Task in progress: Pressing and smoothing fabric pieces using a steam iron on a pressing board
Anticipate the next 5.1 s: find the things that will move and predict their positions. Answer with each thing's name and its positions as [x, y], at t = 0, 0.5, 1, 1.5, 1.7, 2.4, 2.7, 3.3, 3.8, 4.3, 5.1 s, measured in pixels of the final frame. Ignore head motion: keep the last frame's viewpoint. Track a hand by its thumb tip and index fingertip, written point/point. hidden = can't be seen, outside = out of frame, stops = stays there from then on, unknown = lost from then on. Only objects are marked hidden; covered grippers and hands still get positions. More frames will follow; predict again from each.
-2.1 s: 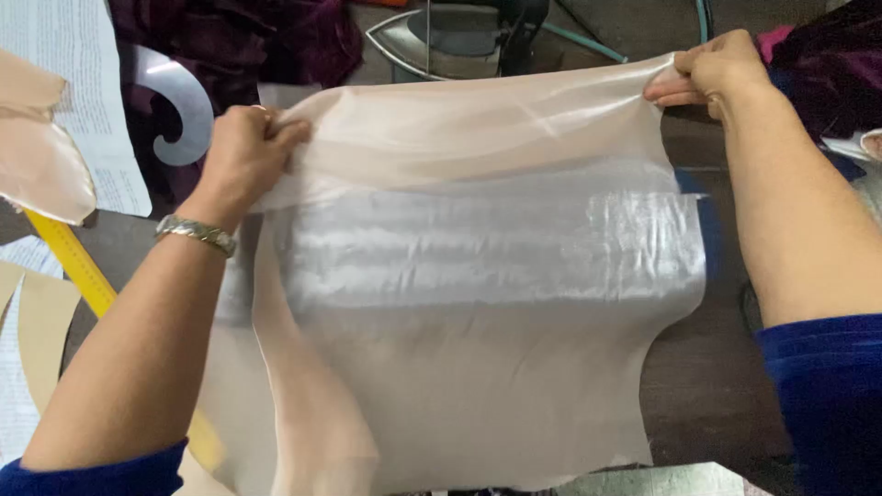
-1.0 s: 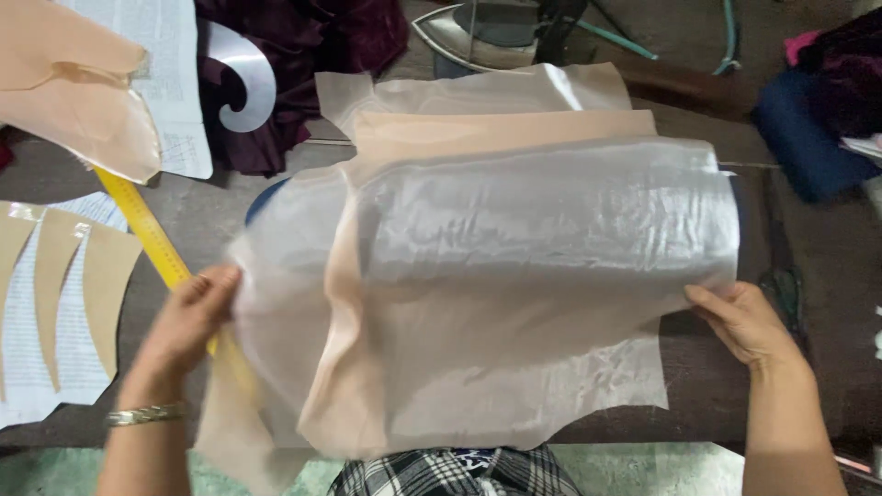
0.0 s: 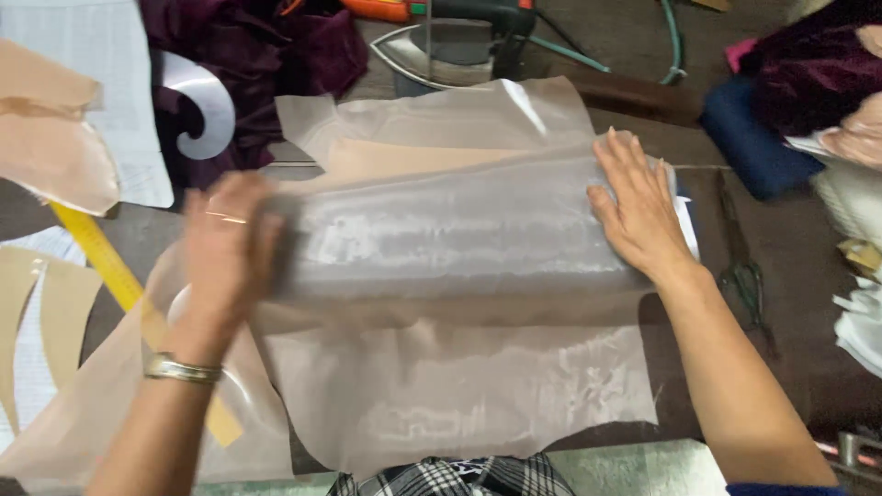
steam iron with red knob: [452, 44] [452, 44] [449, 36] [582, 71] [667, 175] [649, 228] [576, 205] [381, 202] [324, 234] [570, 263] [728, 275]
left hand: [277, 220]/[270, 185] [317, 237]/[304, 187] [319, 237]/[303, 182] [313, 238]/[300, 189] [312, 237]/[299, 191] [313, 236]/[301, 192] [314, 239]/[300, 193] [223, 236]/[228, 199] [217, 243]/[229, 231] [221, 248]/[223, 235] [261, 227]/[264, 193]
right hand: [593, 189]/[597, 144] [554, 67]/[561, 17] [453, 32]/[463, 26] [627, 46]/[613, 30] [712, 166]/[717, 162] [679, 222]/[699, 219] [580, 190]/[593, 186] [384, 196]/[406, 177] [340, 211]/[329, 204] [610, 270]/[614, 251] [774, 289]/[776, 281]

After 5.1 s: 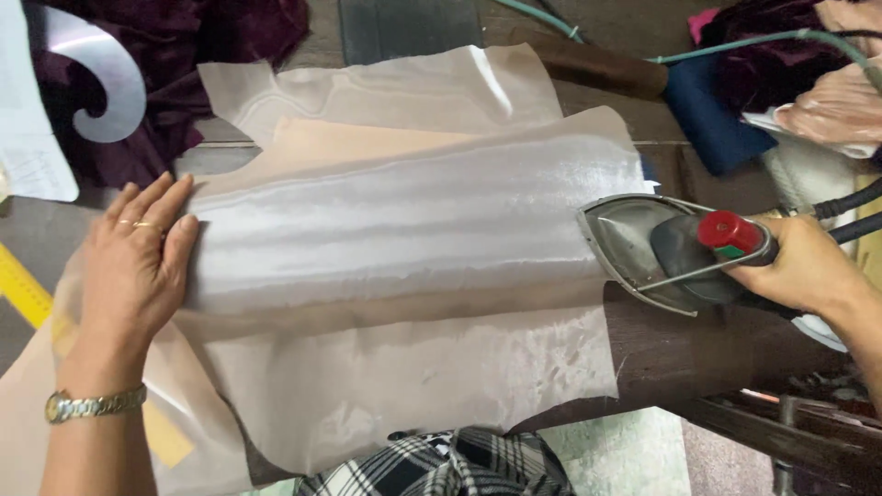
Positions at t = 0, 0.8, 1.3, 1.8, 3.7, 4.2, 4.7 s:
steam iron with red knob: [686, 251] [456, 291] [292, 315] [493, 292] [393, 1] stops
sheer peach fabric piece: [393, 248] [393, 248] [393, 248] [393, 248] [393, 248] [404, 233] [406, 230]
left hand: [189, 220]/[189, 179] [150, 205]/[188, 175] [135, 202]/[186, 179] [190, 217]/[193, 178] [52, 221]/[54, 179] [118, 220]/[128, 208] [94, 157]/[82, 170]
right hand: [728, 264]/[730, 255] [481, 347]/[490, 305] [305, 356]/[302, 322] [528, 324]/[529, 304] outside [630, 148]/[619, 154] [621, 112]/[626, 105]

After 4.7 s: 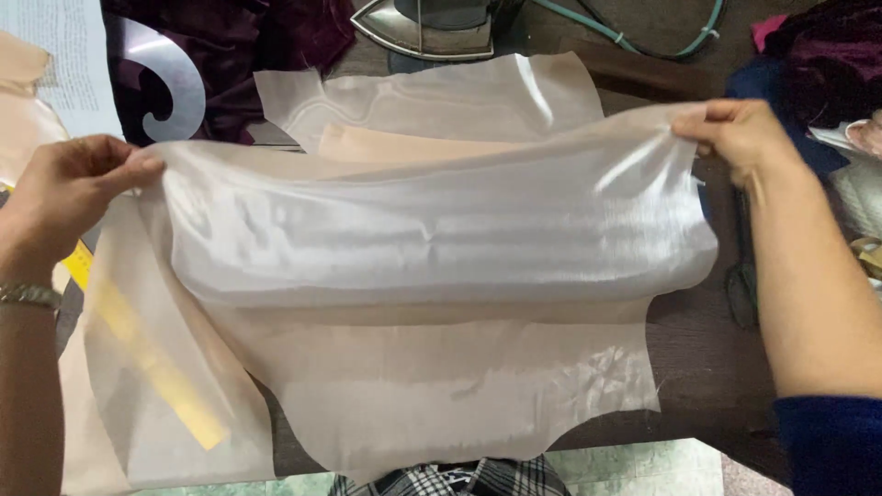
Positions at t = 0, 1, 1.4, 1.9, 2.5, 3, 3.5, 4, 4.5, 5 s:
steam iron with red knob: [438, 23] [438, 23] [438, 23] [438, 23] [438, 23] [432, 11] [462, 15] [701, 156] [694, 204] [628, 203]
sheer peach fabric piece: [441, 241] [461, 237] [450, 242] [433, 238] [448, 237] stops
left hand: [162, 163]/[150, 174] [203, 221]/[189, 182] [190, 294]/[168, 244] [160, 318]/[154, 284] [212, 234]/[198, 188] [273, 241]/[244, 188] [276, 241]/[246, 188] [259, 239]/[237, 190] [258, 236]/[238, 190] [245, 241]/[218, 195]
right hand: [672, 128]/[678, 121] [720, 154]/[717, 137] [667, 282]/[664, 283] [647, 304]/[651, 316] [681, 162]/[675, 148] outside outside [732, 122]/[760, 127] [740, 191]/[741, 189] [663, 187]/[670, 183]

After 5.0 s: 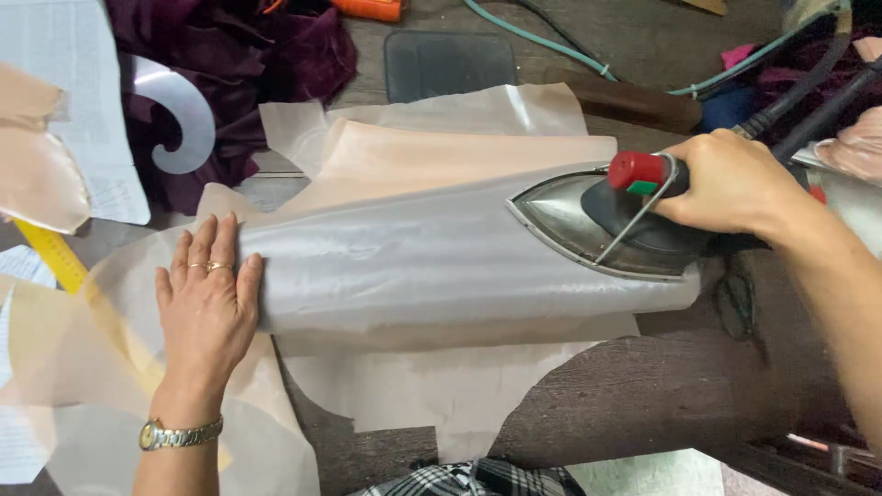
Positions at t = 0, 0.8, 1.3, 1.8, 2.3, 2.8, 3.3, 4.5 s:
steam iron with red knob: [620, 218] [388, 236] [292, 256] [372, 259] [636, 264] [748, 271] [694, 180] [606, 306]
left hand: [256, 262]/[229, 218] [220, 265]/[197, 227] [94, 305]/[100, 272] [202, 258]/[206, 222] [202, 258]/[212, 228] stops
right hand: [653, 203]/[659, 198] [379, 210]/[395, 194] [279, 230]/[269, 212] [380, 238]/[374, 224] [665, 255]/[671, 239] [760, 247]/[792, 259] [715, 149]/[742, 154] [634, 320]/[648, 314]

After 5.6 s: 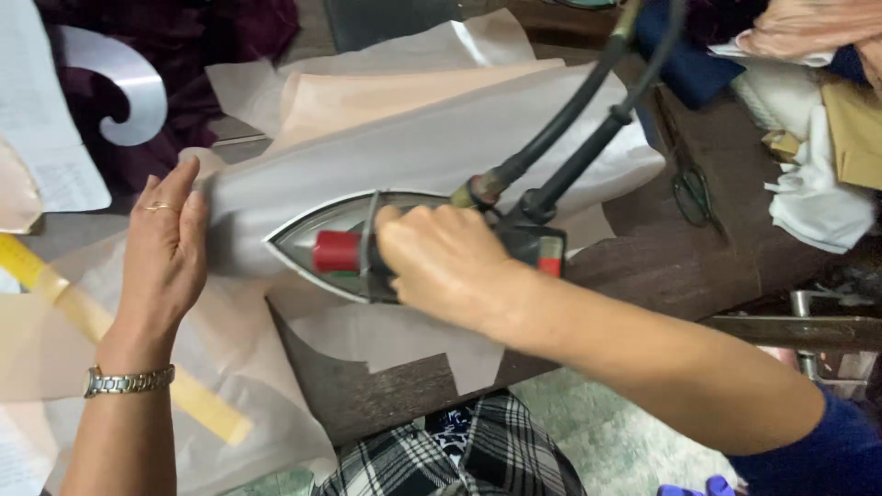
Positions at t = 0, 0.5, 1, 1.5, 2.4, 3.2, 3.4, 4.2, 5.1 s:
steam iron with red knob: [386, 248] [652, 183] [730, 119] outside outside stops
sheer peach fabric piece: [413, 168] [413, 168] [413, 168] [413, 168] [413, 168] [420, 184] [420, 188] [413, 197] [391, 207]
left hand: [192, 197]/[193, 163] [218, 195]/[209, 157] [219, 199]/[206, 158] [230, 222]/[206, 168] [221, 206]/[204, 162] [185, 167]/[184, 174] [211, 187]/[214, 185] [198, 179]/[190, 187] [141, 136]/[137, 127]
right hand: [424, 263]/[403, 247] [672, 173]/[681, 173] [733, 99]/[765, 97] outside outside [594, 43]/[599, 36] [587, 46]/[591, 41] [575, 51]/[574, 47] [624, 6]/outside

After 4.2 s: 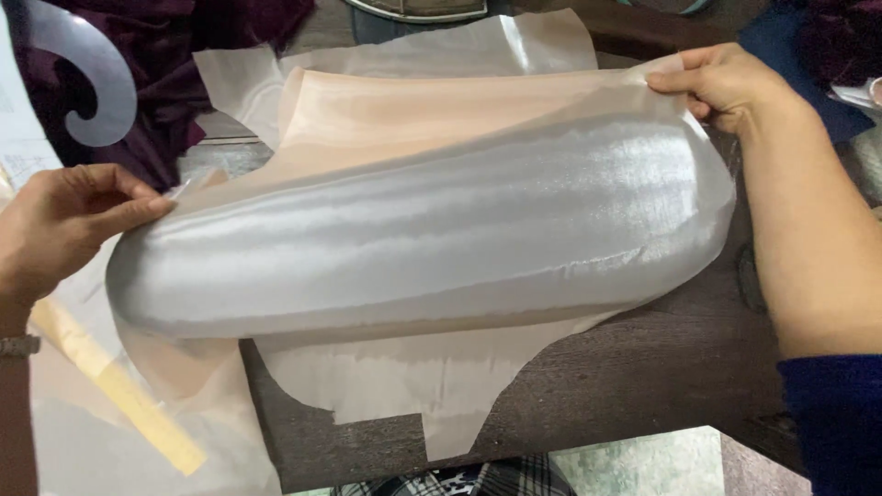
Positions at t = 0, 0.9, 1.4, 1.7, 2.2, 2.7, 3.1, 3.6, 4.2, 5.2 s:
steam iron with red knob: [427, 8] [427, 8] [427, 8] [427, 8] [427, 8] outside outside [734, 182] [627, 192] [189, 287]
sheer peach fabric piece: [420, 227] [397, 229] [429, 222] [432, 222] [433, 245] stops
left hand: [166, 202]/[156, 210] [120, 133]/[119, 121] [223, 243]/[196, 182] [226, 252]/[195, 191] [230, 259]/[194, 193] [238, 258]/[203, 199] [225, 257]/[190, 197] [216, 254]/[189, 195] [227, 258]/[192, 197] outside
right hand: [648, 82]/[648, 77] [727, 39]/[727, 23] [615, 191]/[628, 131] [627, 192]/[644, 138] outside outside outside [781, 150]/[838, 166] [680, 168]/[688, 154] [48, 314]/[155, 239]

